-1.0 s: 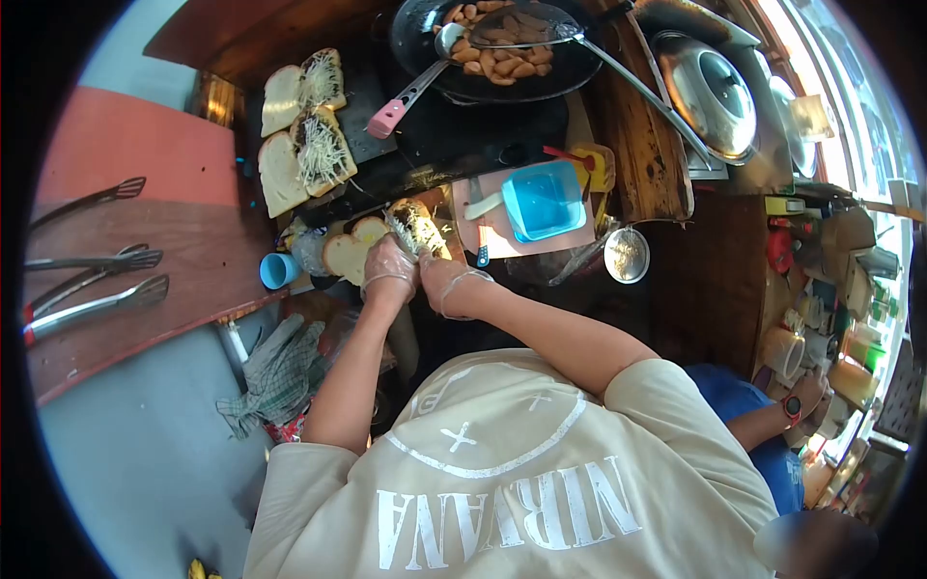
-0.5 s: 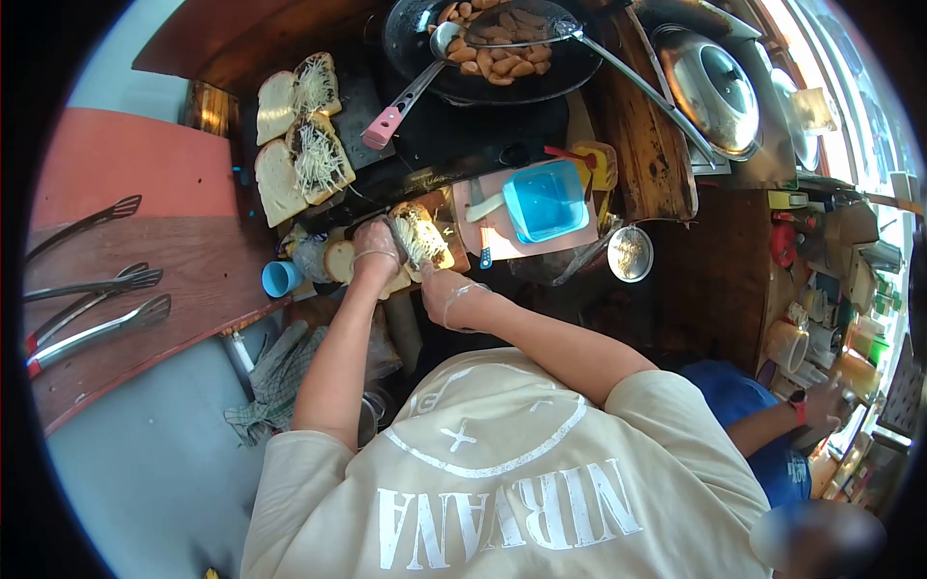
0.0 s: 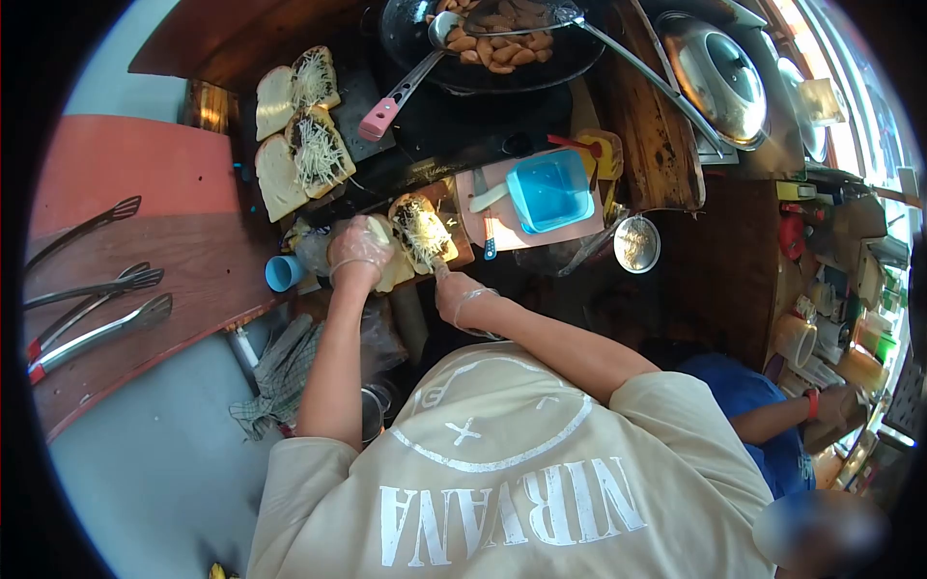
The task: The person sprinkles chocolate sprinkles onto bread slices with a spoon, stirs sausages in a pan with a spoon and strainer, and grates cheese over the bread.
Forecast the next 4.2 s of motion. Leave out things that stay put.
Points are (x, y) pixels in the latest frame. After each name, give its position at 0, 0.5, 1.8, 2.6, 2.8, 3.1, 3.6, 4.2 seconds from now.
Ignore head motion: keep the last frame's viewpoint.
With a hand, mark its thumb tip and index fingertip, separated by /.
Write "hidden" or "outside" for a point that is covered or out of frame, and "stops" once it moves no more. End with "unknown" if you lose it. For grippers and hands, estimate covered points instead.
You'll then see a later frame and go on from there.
block of cheese: (377, 230) (397, 255) (392, 229) (392, 260) (386, 251) (491, 221) (517, 204) (544, 185)
metal hand grater: (420, 243) (396, 232) (444, 265) (423, 245) (420, 241) (548, 216) (556, 207) (562, 199)
left hand: (384, 245)/(371, 228) (403, 277)/(415, 257) (402, 250)/(405, 219) (402, 279)/(412, 238) (399, 270)/(399, 238) (504, 247)/(495, 209) (563, 189)/(558, 181) (309, 214)/(309, 214)
right hand: (441, 301)/(443, 282) (444, 288)/(439, 263) (499, 303)/(491, 283) (464, 267)/(459, 254) (477, 263)/(471, 247) (596, 259)/(597, 249) (586, 229)/(590, 213) (588, 236)/(595, 209)

